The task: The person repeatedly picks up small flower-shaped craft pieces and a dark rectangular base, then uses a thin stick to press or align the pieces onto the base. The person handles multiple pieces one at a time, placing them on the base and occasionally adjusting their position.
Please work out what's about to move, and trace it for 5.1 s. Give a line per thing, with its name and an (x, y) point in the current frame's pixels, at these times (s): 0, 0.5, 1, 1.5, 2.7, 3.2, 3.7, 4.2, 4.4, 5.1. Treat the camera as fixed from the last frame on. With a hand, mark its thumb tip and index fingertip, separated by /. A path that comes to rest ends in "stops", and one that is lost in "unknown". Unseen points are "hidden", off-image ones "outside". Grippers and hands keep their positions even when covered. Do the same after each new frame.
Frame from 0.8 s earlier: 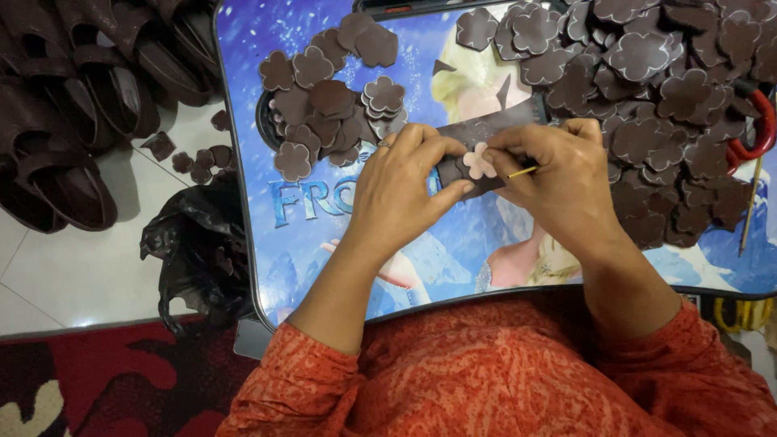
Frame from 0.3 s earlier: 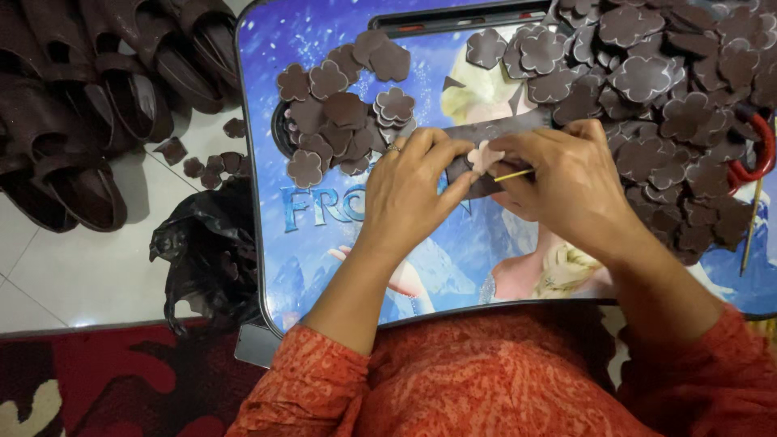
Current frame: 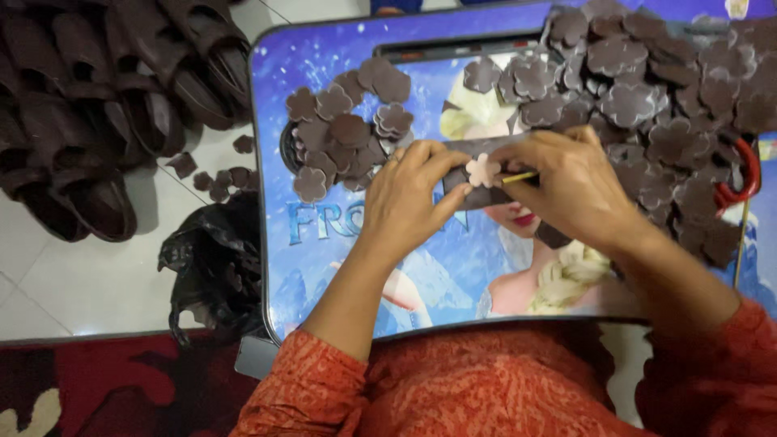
dark brown rectangular sheet: (495, 169) (514, 165) (508, 163) (504, 161) (507, 160) (505, 163) (506, 164) (496, 172) (492, 169) (485, 166)
pale pink flower template: (482, 171) (498, 168) (495, 168) (494, 167) (496, 167) (495, 167) (496, 168) (487, 175) (482, 171) (477, 168)
thin yellow stick: (517, 177) (541, 174) (540, 171) (541, 169) (546, 167) (542, 171) (539, 174) (536, 177) (527, 177) (498, 177)
left hand: (467, 190)/(465, 162) (484, 186)/(481, 159) (483, 177)/(477, 157) (480, 172)/(478, 158) (484, 173)/(478, 157) (482, 175)/(477, 158) (492, 193)/(498, 171) (478, 214)/(483, 180) (473, 217)/(478, 184) (469, 219)/(471, 181)
right hand: (501, 186)/(495, 160) (521, 176)/(515, 157) (522, 174)/(513, 153) (518, 171)/(513, 153) (523, 166)/(518, 149) (522, 164)/(516, 153) (573, 150)/(554, 136) (505, 176)/(496, 165) (492, 180)/(486, 164) (476, 181)/(475, 169)

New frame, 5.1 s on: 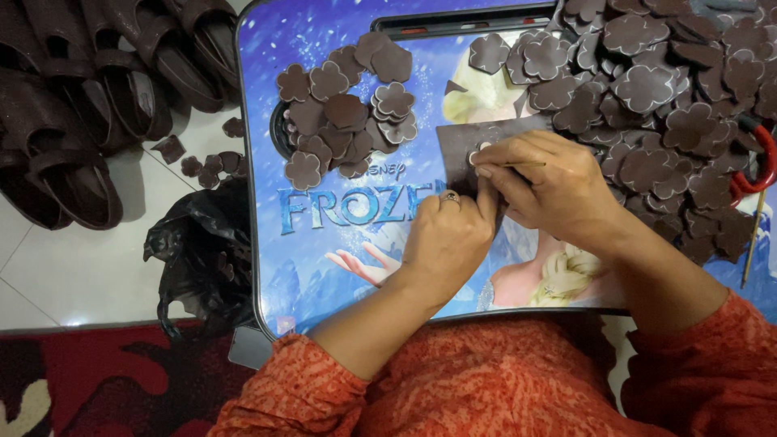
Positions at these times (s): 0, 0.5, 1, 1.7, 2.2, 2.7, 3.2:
thin yellow stick: (510, 166) (513, 167) (516, 143) (511, 141) (519, 132) (516, 133) (529, 140)
left hand: (475, 211)/(478, 171) (474, 213)/(479, 176) (479, 212)/(476, 187) (475, 207)/(476, 168) (472, 209)/(475, 169) (491, 202)/(481, 168) (498, 203)/(485, 167)
right hand: (485, 170)/(484, 157) (486, 175)/(484, 163) (487, 151)/(484, 142) (485, 146)/(484, 134) (487, 140)/(487, 130) (485, 138)/(488, 128) (502, 144)/(502, 134)

